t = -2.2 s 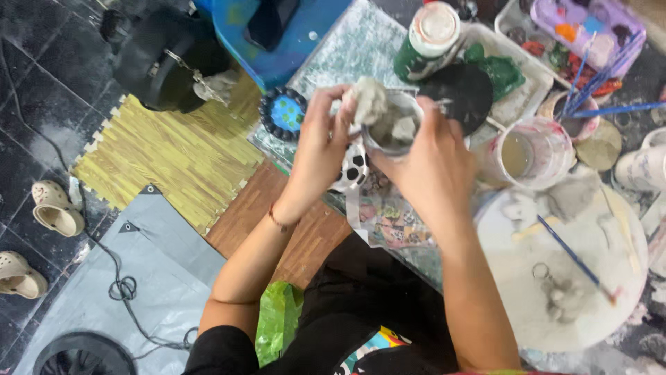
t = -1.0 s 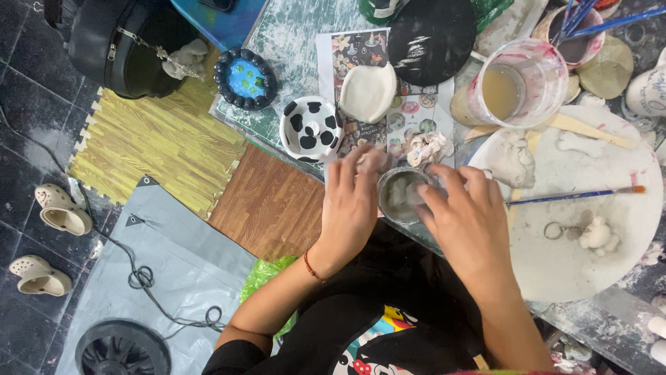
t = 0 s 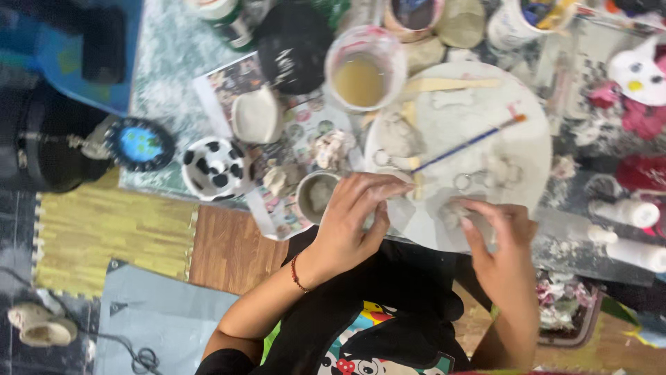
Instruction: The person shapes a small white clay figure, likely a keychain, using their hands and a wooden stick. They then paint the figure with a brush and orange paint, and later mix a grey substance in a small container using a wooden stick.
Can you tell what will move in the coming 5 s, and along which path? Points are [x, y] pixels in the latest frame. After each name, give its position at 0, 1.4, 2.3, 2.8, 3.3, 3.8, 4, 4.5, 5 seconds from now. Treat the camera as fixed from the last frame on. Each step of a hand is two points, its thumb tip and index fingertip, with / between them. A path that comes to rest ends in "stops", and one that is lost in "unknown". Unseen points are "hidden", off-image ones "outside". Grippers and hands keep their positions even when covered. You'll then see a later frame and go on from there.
small round container of grey clay paste: [319, 196] [319, 196] [319, 196] [319, 196] [340, 203] [319, 204] stops
large grey clay lump: [395, 133] [395, 133] [395, 133] [395, 133] [395, 133] [395, 133] [395, 133] [492, 135] [458, 175]
left hand: [383, 206]/[404, 184] [420, 119]/[470, 85] [329, 167]/[340, 133] [348, 215]/[347, 160] [350, 230]/[339, 166] [356, 230]/[330, 165] [358, 227]/[331, 165] [354, 216]/[320, 160] [410, 166]/[425, 127]
right hand: [458, 223]/[463, 202] [430, 173]/[453, 157] [446, 152]/[450, 151] [409, 170]/[423, 165] [439, 162]/[453, 146] [416, 155]/[442, 129] [407, 154]/[434, 115] [533, 133]/[513, 118] [454, 177]/[449, 167]

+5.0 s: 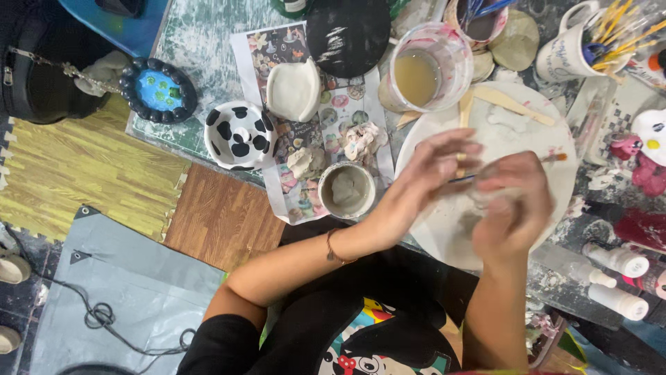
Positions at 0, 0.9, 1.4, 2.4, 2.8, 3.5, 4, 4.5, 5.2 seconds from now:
small round container of grey clay paste: [347, 191] [347, 191] [347, 191] [347, 191] [330, 214] [336, 207] stops
large grey clay lump: [497, 190] [442, 157] [449, 165] [463, 180] stops
flat wooden stick: [464, 130] [505, 127] [587, 167] [571, 242] [412, 231] [385, 218] [378, 214] [401, 214] [379, 203]
left hand: [451, 169]/[470, 133] [475, 157]/[470, 154] [515, 116]/[508, 144] [405, 191]/[445, 161] [313, 219]/[345, 197] [313, 207]/[343, 177] [320, 207]/[346, 178] [323, 205]/[341, 178] [324, 207]/[340, 181]
right hand: [498, 191]/[487, 179] [487, 149]/[496, 147] [568, 162]/[569, 161] [565, 275]/[560, 239] [428, 237]/[417, 230] [435, 222]/[415, 232] [424, 219]/[407, 228] [475, 224]/[437, 234] [410, 205]/[406, 221]

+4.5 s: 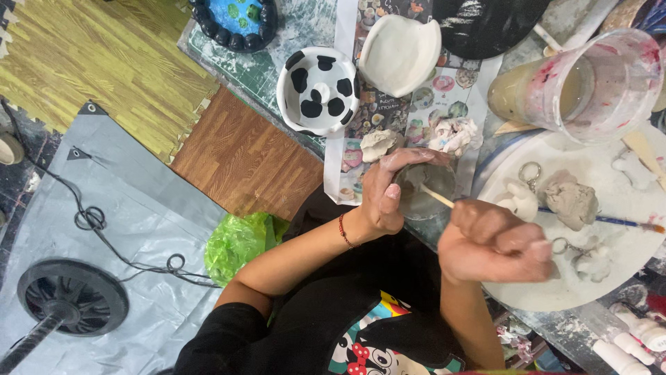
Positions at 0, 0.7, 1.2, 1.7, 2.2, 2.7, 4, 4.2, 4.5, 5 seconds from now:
flat wooden stick: [468, 213] [452, 196] [467, 214] [443, 210] [441, 227] [434, 220] [447, 221] [435, 223] [456, 227] [469, 223]
right hand: [557, 246]/[499, 243] [494, 208]/[471, 221] [500, 230]/[478, 228] [453, 209]/[446, 211] [432, 241]/[438, 224] [427, 225]/[434, 215] [435, 217]/[443, 211] [423, 222]/[436, 213] [437, 216]/[450, 209] [455, 214]/[466, 207]

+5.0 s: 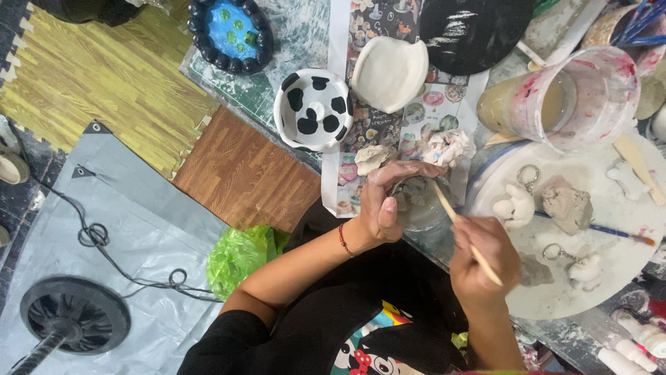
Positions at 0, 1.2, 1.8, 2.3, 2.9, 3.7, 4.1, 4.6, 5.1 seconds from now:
small round container of grey clay paste: [421, 202] [426, 203] [428, 204] [425, 211] [422, 230] stops
flat wooden stick: [465, 232] [458, 222] [456, 229] [454, 234] [447, 248] [444, 243] [467, 251] [462, 246] [458, 240]
left hand: [396, 195]/[416, 167] [402, 198]/[422, 170] [403, 199]/[420, 167] [404, 200]/[420, 161] [396, 206]/[428, 153] stops
right hand: [451, 224]/[461, 217] [456, 208]/[459, 213] [451, 221]/[456, 219] [442, 226]/[450, 223] [436, 243]/[447, 241] [439, 230]/[445, 236] [458, 235]/[461, 238] [455, 232]/[458, 234] [446, 230]/[450, 229]

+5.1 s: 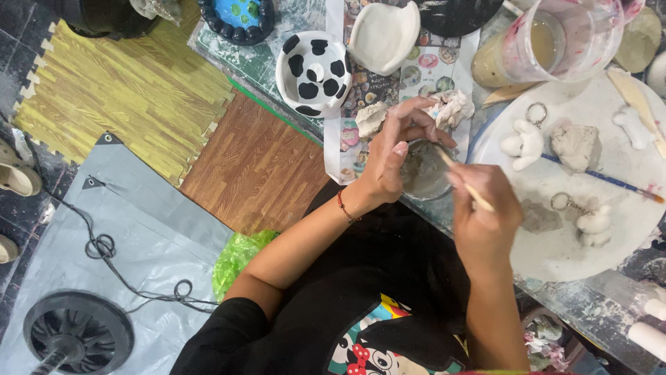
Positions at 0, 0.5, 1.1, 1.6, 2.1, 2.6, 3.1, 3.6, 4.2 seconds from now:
flat wooden stick: [463, 179] [440, 191] [455, 180] [453, 155] [458, 170] [464, 164] [459, 173] [437, 187] [463, 186]
right hand: [451, 171]/[455, 169] [425, 197]/[434, 182] [439, 189]/[442, 173] [440, 158]/[446, 151] [440, 172]/[447, 163] [452, 162]/[456, 161] [453, 162]/[462, 168] [434, 200]/[436, 184] [456, 198]/[461, 185]

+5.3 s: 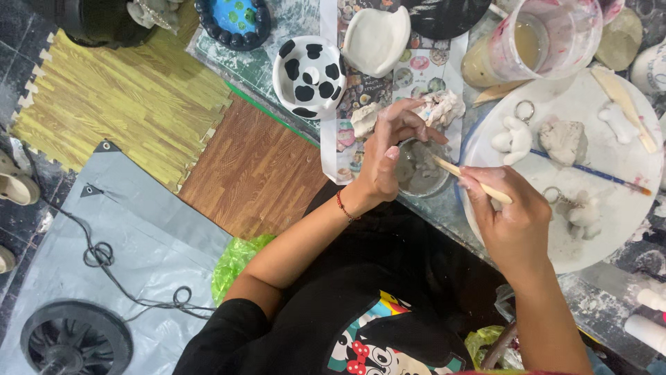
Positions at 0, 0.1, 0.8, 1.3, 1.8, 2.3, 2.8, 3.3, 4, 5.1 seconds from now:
flat wooden stick: [469, 179] [468, 180] [431, 179] [449, 183] [452, 183] [447, 176] [457, 200] [458, 207] [459, 181] [459, 192]
left hand: [394, 148]/[417, 101] [395, 148]/[418, 101] [400, 149]/[420, 102] [398, 147]/[421, 100] [401, 147]/[421, 100] [401, 148]/[422, 100] [401, 149]/[422, 101] [400, 150]/[422, 103] [401, 148]/[421, 102] [410, 152]/[431, 116]
right hand: [464, 177]/[465, 172] [464, 176]/[466, 170] [429, 201]/[428, 191] [474, 217]/[453, 184] [472, 215]/[453, 182] [448, 196]/[450, 181] [470, 233]/[457, 200] [467, 235]/[467, 213] [460, 192]/[462, 178] [471, 222]/[491, 198]

